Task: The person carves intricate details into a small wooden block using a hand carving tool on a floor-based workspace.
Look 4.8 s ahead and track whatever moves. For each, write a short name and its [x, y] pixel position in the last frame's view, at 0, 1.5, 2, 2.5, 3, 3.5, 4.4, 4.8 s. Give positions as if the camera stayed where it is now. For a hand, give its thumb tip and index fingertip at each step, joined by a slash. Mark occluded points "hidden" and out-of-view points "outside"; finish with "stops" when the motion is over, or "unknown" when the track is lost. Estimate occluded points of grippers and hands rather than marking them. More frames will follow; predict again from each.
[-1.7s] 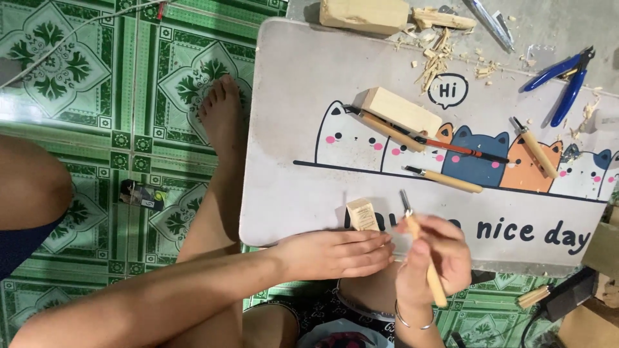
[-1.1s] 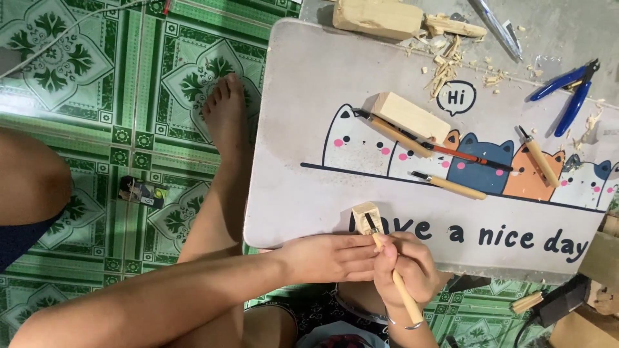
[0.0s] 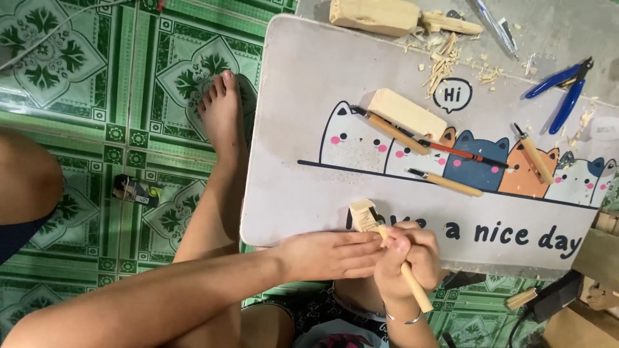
left hand: [341, 261]/[379, 268] [348, 260]/[382, 266] [352, 257]/[385, 261] [348, 260]/[382, 262] [345, 260]/[382, 265] [350, 260]/[384, 265] [361, 263]/[383, 261] [360, 261]/[384, 261]
right hand: [404, 241]/[397, 249] [390, 238]/[386, 231] [401, 233]/[401, 246] [420, 243]/[400, 238] [422, 245]/[403, 245] [409, 242]/[399, 250] [422, 238]/[401, 241] [418, 238]/[397, 245]

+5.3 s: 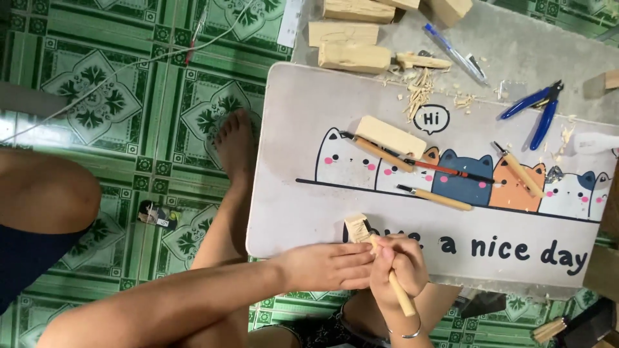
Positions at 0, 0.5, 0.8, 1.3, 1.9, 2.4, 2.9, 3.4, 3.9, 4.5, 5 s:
small wooden block with sketched letters: [358, 230] [357, 231] [358, 229] [363, 232] [352, 225] [355, 227] [351, 224] [352, 223] [350, 223] [350, 222] [348, 218]
wooden-handled carving tool: [389, 270] [392, 272] [393, 268] [424, 246] [414, 251] [408, 259] [386, 259] [392, 258] [389, 257] [388, 254] [387, 246]
left hand: [343, 272]/[376, 280] [345, 271]/[378, 278] [353, 272]/[370, 273] [362, 275]/[365, 280] [348, 237]/[354, 209] [358, 236]/[353, 211] [361, 232]/[350, 209] [363, 231]/[351, 208] [359, 232]/[348, 210] [361, 229]/[347, 211] [360, 225]/[348, 206]
right hand: [389, 248]/[386, 262] [386, 252]/[380, 256] [390, 250]/[379, 248] [426, 241]/[409, 231] [407, 256]/[415, 252] [408, 267]/[400, 241] [383, 264]/[382, 241] [388, 262]/[387, 238] [386, 263]/[384, 239] [385, 258]/[383, 234] [386, 251]/[382, 226]

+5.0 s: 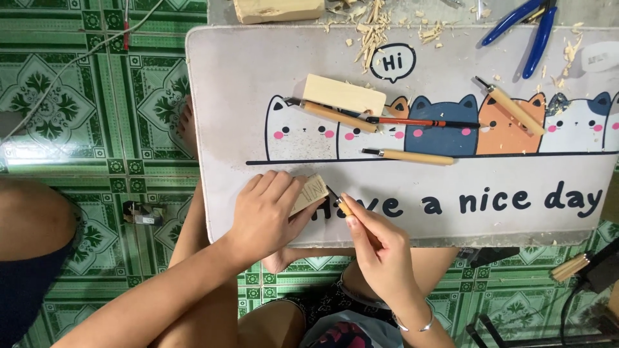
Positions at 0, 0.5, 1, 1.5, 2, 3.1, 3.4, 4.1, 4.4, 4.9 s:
small wooden block with sketched letters: [308, 194] [317, 197] [320, 197] [322, 195] [320, 194] [323, 195] [320, 196] [322, 189] [312, 186] [317, 189]
wooden-handled carving tool: [353, 218] [377, 207] [365, 225] [361, 226] [355, 219] [410, 195] [393, 206] [414, 174] stops
wooden-handled carving tool: [511, 107] [511, 107] [511, 107] [511, 107] [511, 107] [511, 107] [511, 107] [508, 106] [505, 112] [491, 122]
left hand: [322, 200]/[305, 181] [328, 207]/[308, 189] [328, 206]/[307, 189] [329, 205]/[310, 190] [329, 201]/[309, 191] [329, 205]/[311, 188] [329, 206]/[310, 186] [322, 200]/[324, 174] [320, 199]/[316, 163] [319, 198]/[325, 171]
right hand: [352, 224]/[346, 196] [375, 214]/[376, 184] [360, 228]/[354, 203] [358, 229]/[354, 202] [352, 225]/[349, 199] [410, 205]/[411, 177] [389, 211]/[394, 197] [529, 124]/[507, 122] [524, 128]/[504, 121] [497, 134]/[506, 122]

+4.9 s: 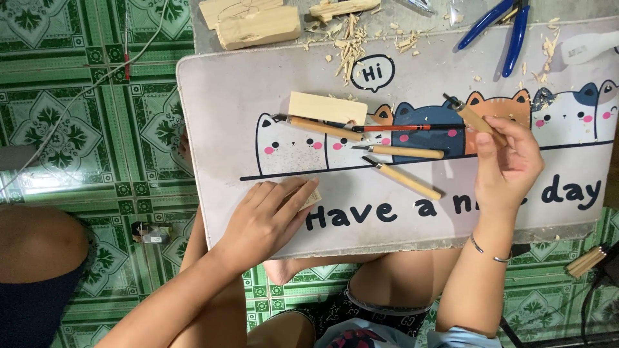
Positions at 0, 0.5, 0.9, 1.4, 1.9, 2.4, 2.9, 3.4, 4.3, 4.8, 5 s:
small wooden block with sketched letters: [309, 199] [305, 199] [297, 201] [294, 204] [299, 203] [299, 203] [299, 203] [299, 202] [303, 203] [297, 200] [289, 209]
wooden-handled carving tool: [478, 122] [475, 163] [368, 211] [362, 214] [343, 247] [348, 245] [342, 247] [345, 246] [363, 230] [370, 211] [363, 205]
left hand: [311, 208]/[314, 181] [312, 207]/[312, 177] [309, 209]/[304, 178] [304, 214]/[299, 186] [311, 209]/[304, 182] [314, 208]/[304, 182] [313, 208]/[304, 182] [314, 206]/[304, 183] [313, 209]/[304, 183] [295, 211]/[302, 172] [310, 238]/[292, 171]
right hand: [482, 134]/[491, 121] [476, 162]/[494, 161] [362, 215]/[357, 193] [350, 210]/[355, 196] [331, 235]/[339, 230] [337, 231]/[345, 229] [333, 233]/[340, 231] [332, 230]/[341, 229] [354, 217]/[361, 218] [376, 224]/[382, 213] [378, 220]/[382, 216]

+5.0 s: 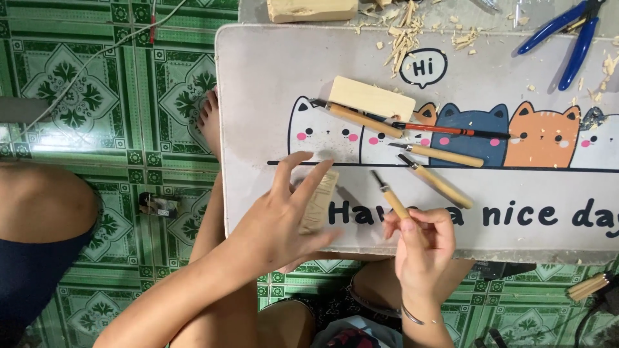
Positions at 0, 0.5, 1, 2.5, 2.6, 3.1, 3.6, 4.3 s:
small wooden block with sketched letters: [318, 200] [334, 198] [334, 196] [324, 189] stops
wooden-handled carving tool: [398, 206] [382, 218] [373, 239] [495, 168] stops
wooden-handled carving tool: [439, 155] [439, 155] [439, 155] [370, 236] [366, 235] [362, 241] [357, 240] [357, 235]
left hand: [336, 233]/[326, 161] [347, 243]/[323, 159] [353, 234]/[329, 156] [349, 227]/[319, 148] [349, 226]/[319, 149] [349, 227]/[319, 148] [349, 222]/[318, 149] [350, 221]/[318, 148]
right hand: [407, 223]/[412, 218] [385, 230]/[382, 202] [370, 247]/[368, 222] [371, 250]/[373, 222] [369, 250]/[371, 223] [366, 254]/[367, 228] [359, 252]/[362, 227] [362, 249]/[363, 223]

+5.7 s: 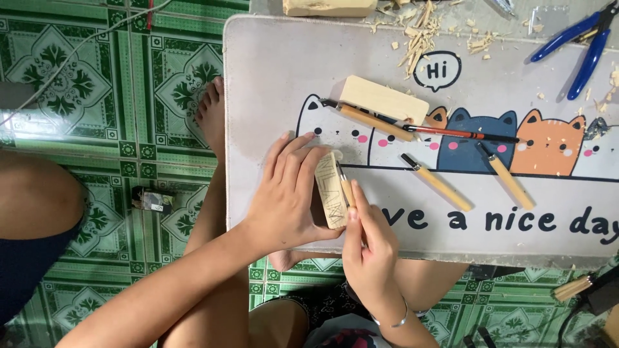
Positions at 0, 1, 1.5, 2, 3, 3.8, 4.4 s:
wooden-handled carving tool: [349, 196] [351, 191] [376, 194] [394, 201] [367, 209] [402, 213] [389, 194]
left hand: [354, 217]/[326, 149] [355, 220]/[325, 150] [355, 227]/[327, 147] [355, 231]/[325, 150] [354, 228]/[325, 149] [319, 225]/[324, 154] [358, 244]/[324, 153]
right hand: [353, 214]/[356, 183] [356, 209]/[357, 181] [377, 208]/[380, 178] [390, 215]/[413, 201] [369, 218]/[372, 199] [401, 230]/[411, 218] [387, 215]/[396, 201]

